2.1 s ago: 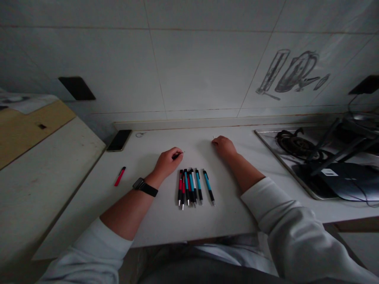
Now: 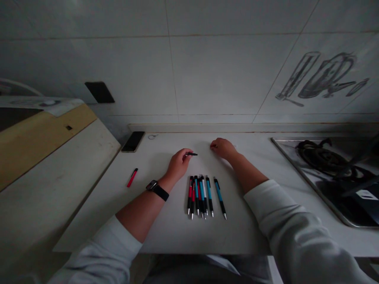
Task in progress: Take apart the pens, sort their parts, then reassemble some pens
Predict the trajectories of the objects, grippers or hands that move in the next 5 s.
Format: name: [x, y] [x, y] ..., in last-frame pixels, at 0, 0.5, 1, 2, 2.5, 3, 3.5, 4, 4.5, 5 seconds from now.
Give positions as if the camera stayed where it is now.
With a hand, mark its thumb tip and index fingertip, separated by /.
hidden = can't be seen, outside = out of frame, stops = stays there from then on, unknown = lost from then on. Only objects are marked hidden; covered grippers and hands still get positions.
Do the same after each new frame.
black pen grip: [192, 154] [193, 154] [195, 157] [193, 154] [202, 147] [204, 145] [200, 149] [196, 154] [178, 147] [174, 148]
left hand: [190, 156]/[193, 153] [192, 156]/[191, 155] [192, 154]/[192, 162] [190, 154]/[190, 159] [163, 146]/[165, 148] [165, 148]/[167, 149] [183, 152]/[187, 144] [193, 161]/[195, 152] [177, 153]/[176, 146] [174, 154]/[173, 146]
right hand: [213, 148]/[211, 148] [194, 156]/[192, 156] [198, 154]/[201, 164] [197, 155]/[195, 156] [203, 149]/[202, 147] [206, 146]/[205, 143] [203, 149]/[202, 147] [199, 153]/[198, 145] [196, 160]/[192, 155] [197, 161]/[192, 155]

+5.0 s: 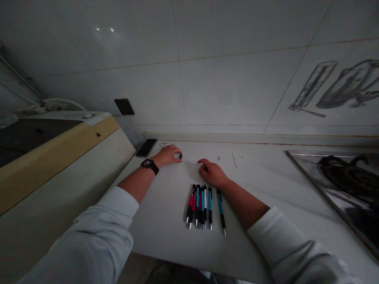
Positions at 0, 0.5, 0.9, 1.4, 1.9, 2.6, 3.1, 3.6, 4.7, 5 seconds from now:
blue pen barrel with black clip: [220, 205] [220, 205] [220, 205] [220, 205] [224, 205] [203, 174] stops
black pen grip: [223, 222] [223, 222] [223, 222] [223, 222] [227, 219] [214, 179] [211, 172] [213, 173] stops
left hand: [181, 161]/[181, 154] [173, 156]/[173, 156] [167, 155]/[168, 155] [175, 144]/[175, 145] [193, 166]/[194, 166] [198, 174]/[199, 172] [197, 173]/[197, 171] [196, 173]/[198, 172] stops
right hand: [201, 170]/[197, 164] [201, 169]/[197, 166] [201, 170]/[197, 167] [205, 160]/[201, 159] [221, 197]/[218, 184] [210, 177]/[207, 173] [214, 173]/[213, 176] [214, 174]/[212, 173] [213, 177]/[212, 172] [212, 177]/[210, 175]

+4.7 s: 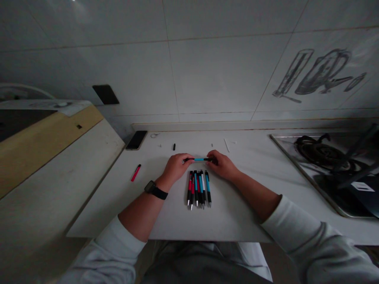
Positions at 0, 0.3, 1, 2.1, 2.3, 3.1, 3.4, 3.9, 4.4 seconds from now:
blue pen barrel with black clip: [197, 159] [198, 160] [197, 159] [193, 161] [188, 157] [147, 159] [148, 171] [145, 173] [138, 174]
left hand: [194, 161]/[196, 160] [194, 161]/[196, 160] [193, 160]/[193, 158] [190, 159]/[194, 158] [185, 156]/[185, 153] [153, 151]/[150, 151] [153, 166]/[149, 165] [152, 166]/[150, 166] [145, 167]/[144, 166]

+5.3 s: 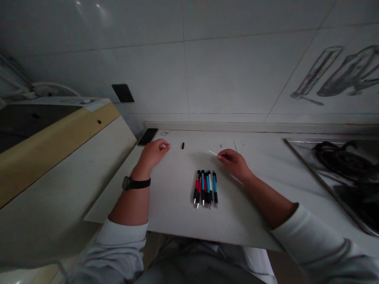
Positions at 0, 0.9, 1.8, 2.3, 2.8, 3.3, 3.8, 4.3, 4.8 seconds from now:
black pen grip: [224, 158] [203, 156] [199, 159] [198, 160] stops
white ink refill: [215, 154] [220, 150] [250, 136] [239, 145] [234, 146] [231, 145] stops
left hand: [169, 148]/[168, 148] [208, 159]/[209, 157] [206, 160]/[205, 160] [205, 160]/[204, 161] [204, 160]/[203, 160] stops
right hand: [219, 157]/[220, 157] [215, 153]/[216, 155] [248, 137]/[247, 138] [241, 150]/[239, 147] [237, 154]/[233, 152] [233, 154]/[230, 152] [223, 156]/[220, 154] [213, 163]/[212, 163] [258, 139]/[256, 138]

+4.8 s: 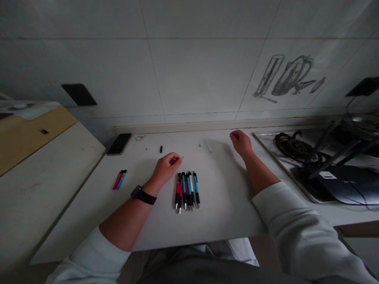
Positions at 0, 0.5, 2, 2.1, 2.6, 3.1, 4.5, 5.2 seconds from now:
black pen grip: [174, 161] [174, 161] [175, 158] [174, 158] [175, 159] [175, 159] [171, 156] [181, 158]
small metal spring: [182, 157] [182, 157] [182, 153] [182, 153] hidden hidden [189, 148] [189, 148]
left hand: [181, 160]/[180, 162] [182, 161]/[180, 162] [181, 156]/[181, 157] [181, 156]/[182, 156] [182, 157]/[182, 157] [182, 157]/[182, 157] [178, 157]/[176, 154] [184, 162]/[182, 156]
right hand: [231, 136]/[230, 135] [226, 142]/[224, 141] [182, 155]/[182, 155] [183, 151]/[183, 152] [203, 142]/[202, 143] [203, 146]/[201, 145] [189, 143]/[189, 144] [186, 158]/[187, 159]

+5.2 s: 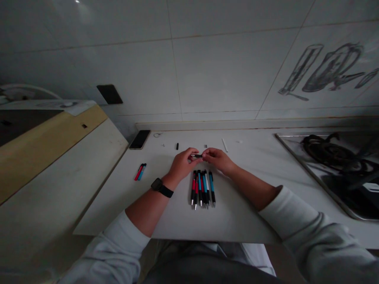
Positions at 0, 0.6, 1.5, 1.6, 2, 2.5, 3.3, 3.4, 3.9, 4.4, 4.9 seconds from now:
black pen grip: [198, 156] [200, 154] [200, 155] [201, 155] [199, 155] [198, 157] [198, 158] [198, 158] [200, 155] [200, 158] [177, 145]
left hand: [201, 160]/[199, 154] [194, 155]/[195, 158] [196, 156]/[195, 158] [196, 156]/[195, 158] [167, 141]/[168, 140] unknown

